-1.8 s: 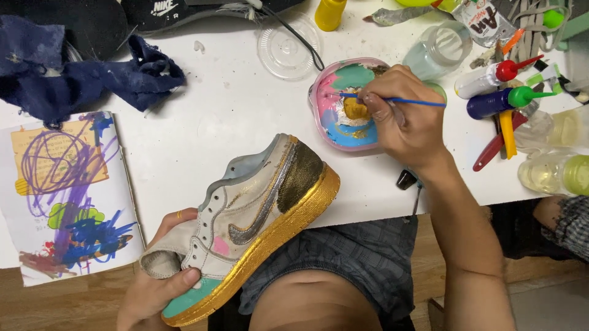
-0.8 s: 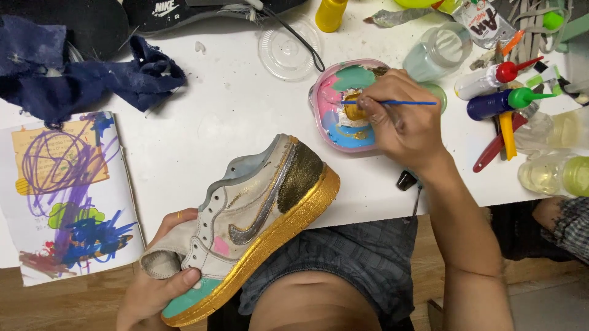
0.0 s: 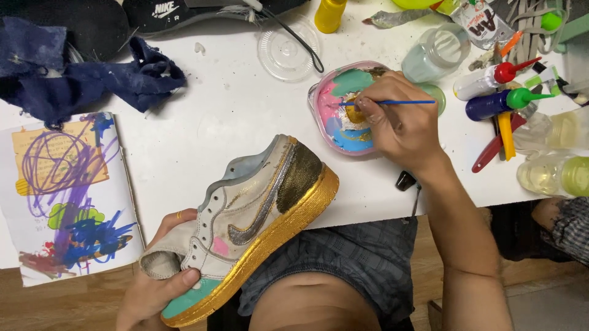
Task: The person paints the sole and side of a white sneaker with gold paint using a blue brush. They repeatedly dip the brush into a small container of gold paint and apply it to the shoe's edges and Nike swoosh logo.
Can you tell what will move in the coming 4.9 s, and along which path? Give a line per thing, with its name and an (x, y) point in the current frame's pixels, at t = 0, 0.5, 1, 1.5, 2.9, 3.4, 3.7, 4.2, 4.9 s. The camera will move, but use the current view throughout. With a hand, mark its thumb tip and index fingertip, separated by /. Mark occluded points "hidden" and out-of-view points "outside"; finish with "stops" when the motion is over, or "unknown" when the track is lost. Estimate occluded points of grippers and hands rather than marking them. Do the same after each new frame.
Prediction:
white sneaker with gold sole: (247, 226) (247, 226) (247, 227) (182, 181) (173, 149) stops
blue paintbrush: (385, 103) (383, 101) (377, 104) (379, 104) (386, 90) (390, 85) (391, 88) (386, 97) (387, 88)
pink paint palette container: (354, 109) (354, 109) (354, 109) (354, 109) (357, 89) stops
left hand: (198, 273)/(197, 214) (199, 273)/(197, 214) (198, 274)/(197, 214) (190, 244)/(145, 202) (354, 157)/(320, 64) (349, 156)/(309, 53) stops
right hand: (362, 99)/(360, 103) (362, 97)/(360, 101) (358, 99)/(355, 103) (359, 98)/(358, 104) (375, 87)/(369, 91) (376, 85)/(371, 87) (377, 87)/(372, 90) (375, 96)/(367, 98) (378, 87)/(370, 88)

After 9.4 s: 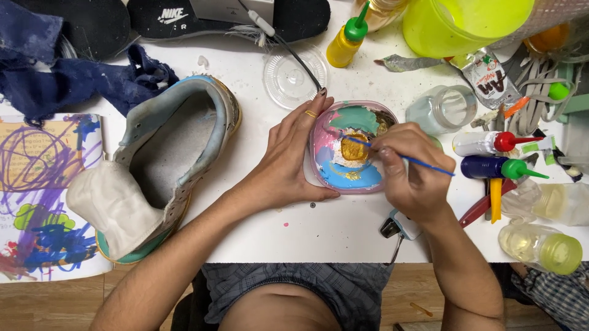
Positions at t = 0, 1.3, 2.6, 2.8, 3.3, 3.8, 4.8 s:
left hand: (339, 200)/(321, 98) (338, 200)/(321, 98) (339, 200)/(324, 100) (339, 200)/(324, 101) (340, 201)/(325, 102) (325, 144)/(334, 131) (346, 136)/(345, 132)
right hand: (382, 147)/(377, 147) (382, 152)/(376, 151) (395, 146)/(390, 144) (388, 145)/(384, 145) (385, 145)/(379, 142) (381, 150)/(375, 144) (395, 153)/(389, 146)

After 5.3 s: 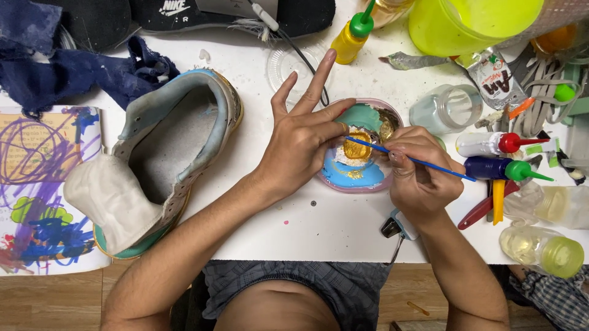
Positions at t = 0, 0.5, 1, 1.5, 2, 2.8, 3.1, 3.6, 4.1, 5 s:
white sneaker with gold sole: (158, 165) (158, 165) (158, 165) (158, 165) (158, 165) (158, 165) (170, 155) (147, 157) (210, 200) (212, 197)
blue paintbrush: (407, 157) (413, 161) (410, 155) (395, 153) (413, 145) (434, 140) (428, 134) (437, 124) (449, 124) (443, 126)
left hand: (350, 131)/(349, 132) (354, 134)/(354, 134) (310, 107)/(326, 86) (298, 107)/(316, 81) (300, 110)/(312, 81) (178, 225)/(149, 198) (192, 213)/(163, 196) (132, 197)/(141, 205) (156, 212)/(165, 230) (160, 198)/(168, 219)
right hand: (395, 152)/(392, 148) (399, 149)/(396, 150) (405, 145)/(400, 146) (386, 148)/(384, 146) (423, 142)/(420, 138) (472, 142)/(450, 143) (471, 130)/(453, 143) (470, 119)/(459, 129) (474, 118)/(463, 128) (467, 121)/(453, 126)

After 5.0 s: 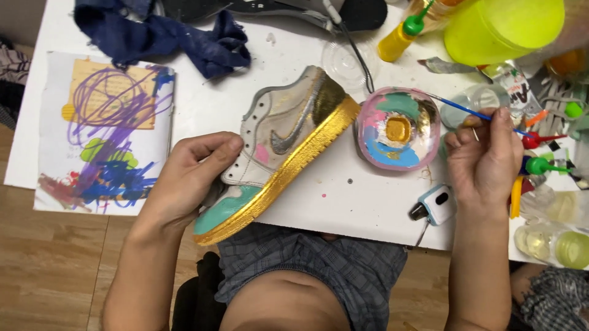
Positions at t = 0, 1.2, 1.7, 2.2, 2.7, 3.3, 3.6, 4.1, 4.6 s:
white sneaker with gold sole: (276, 152) (286, 167) stops
blue paintbrush: (479, 114) (377, 140) (380, 151) (382, 160) (381, 177) (379, 222) (384, 229) (363, 235) (378, 221)
left hand: (241, 141)/(241, 162) (262, 175)/(271, 178) (258, 175)/(268, 181) stops
right hand: (502, 110)/(488, 114) (369, 133)/(366, 140) (377, 144)/(372, 146) (377, 158)/(368, 157) (365, 166)/(361, 195) (356, 221)/(358, 213) (362, 221)/(357, 213) (346, 230)/(343, 219) (360, 219)/(357, 206)

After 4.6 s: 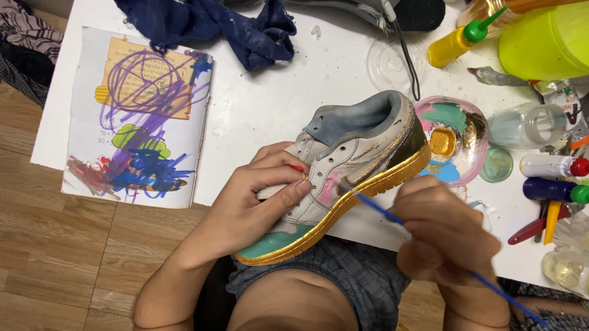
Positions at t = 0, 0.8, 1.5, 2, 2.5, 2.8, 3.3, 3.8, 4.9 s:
blue paintbrush: (442, 252) (443, 254) (438, 258) (453, 253) (459, 245) (457, 245) (454, 258) (452, 263) (457, 253)
right hand: (426, 250)/(413, 230) (427, 248)/(417, 238) (423, 252)/(410, 235) (434, 249)/(416, 236) (443, 249)/(410, 229) (433, 246)/(407, 232) (426, 252)/(406, 238) (424, 260)/(402, 241) (435, 249)/(415, 229)

